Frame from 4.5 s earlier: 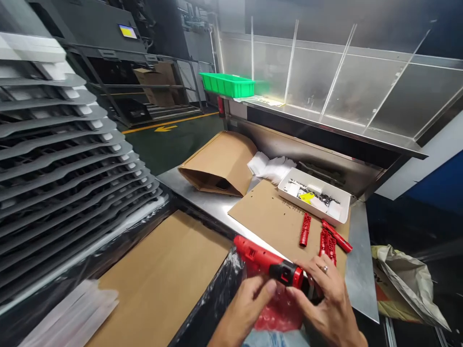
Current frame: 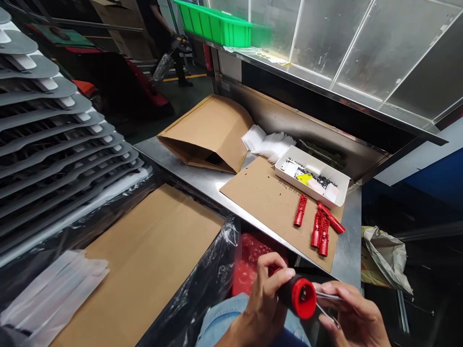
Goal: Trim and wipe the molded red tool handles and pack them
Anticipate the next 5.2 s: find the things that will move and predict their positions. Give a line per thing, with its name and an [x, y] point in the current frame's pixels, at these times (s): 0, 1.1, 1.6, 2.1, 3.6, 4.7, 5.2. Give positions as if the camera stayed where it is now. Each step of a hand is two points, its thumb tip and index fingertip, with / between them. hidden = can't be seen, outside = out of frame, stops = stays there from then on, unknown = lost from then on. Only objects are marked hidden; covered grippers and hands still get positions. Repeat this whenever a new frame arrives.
red tool handle with black grip: [293, 292] [288, 286] [300, 281] [300, 289] [291, 296] [304, 293] [300, 305]
small metal nippers: hidden [335, 247] [342, 249] [357, 253] stops
left hand: [286, 292]/[290, 273] [302, 269]/[295, 255] [310, 287]/[306, 263] [311, 304]/[308, 275] [308, 300]/[302, 272] [315, 313]/[315, 280] [311, 311]/[312, 284]

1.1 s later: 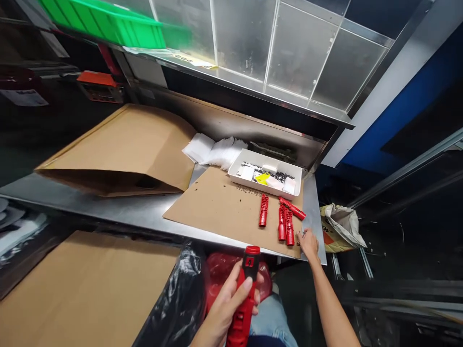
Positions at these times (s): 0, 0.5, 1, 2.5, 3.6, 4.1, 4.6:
red tool handle with black grip: [245, 297] [256, 286] [259, 293] [251, 305] [261, 296] [257, 310] [257, 310]
left hand: [254, 275]/[253, 261] [265, 288]/[266, 265] [269, 303]/[269, 275] [263, 301]/[264, 274] [271, 311]/[274, 277] [266, 311]/[273, 283] [262, 312]/[271, 278]
right hand: [299, 232]/[303, 232] [277, 276]/[274, 265] [272, 290]/[277, 292] [280, 270]/[282, 273] [269, 295]/[279, 301] [281, 287]/[283, 278] [287, 277]/[281, 265]

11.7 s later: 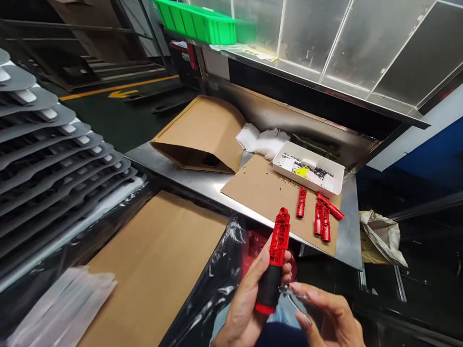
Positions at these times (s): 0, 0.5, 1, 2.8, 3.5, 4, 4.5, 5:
red tool handle with black grip: [275, 261] [282, 267] [285, 275] [296, 275] [299, 281] [300, 285] [302, 283] [301, 280]
small metal nippers: [323, 296] [296, 301] [298, 312] hidden [314, 325] [335, 324] [320, 331] [316, 324]
left hand: [273, 252]/[281, 240] [278, 255]/[290, 246] [280, 256]/[294, 255] [291, 261]/[306, 262] [296, 266]/[304, 255] [295, 267]/[304, 257] [299, 272]/[301, 256] [299, 266]/[300, 252]

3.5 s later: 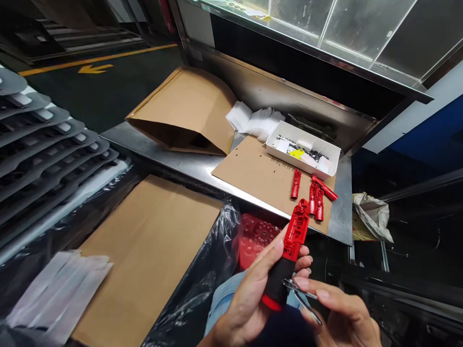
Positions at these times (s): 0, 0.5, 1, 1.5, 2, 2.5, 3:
red tool handle with black grip: [288, 255] [288, 258] [291, 257] [290, 255] [290, 253] [291, 250] [289, 246]
small metal nippers: [300, 294] [321, 292] [306, 298] [303, 293] [306, 287] [306, 287] [317, 274]
right hand: [304, 312]/[315, 300] [336, 311]/[347, 297] [312, 316]/[323, 302] [307, 308]/[314, 300] [317, 306]/[330, 289] [311, 300]/[320, 292] [331, 291]/[343, 278]

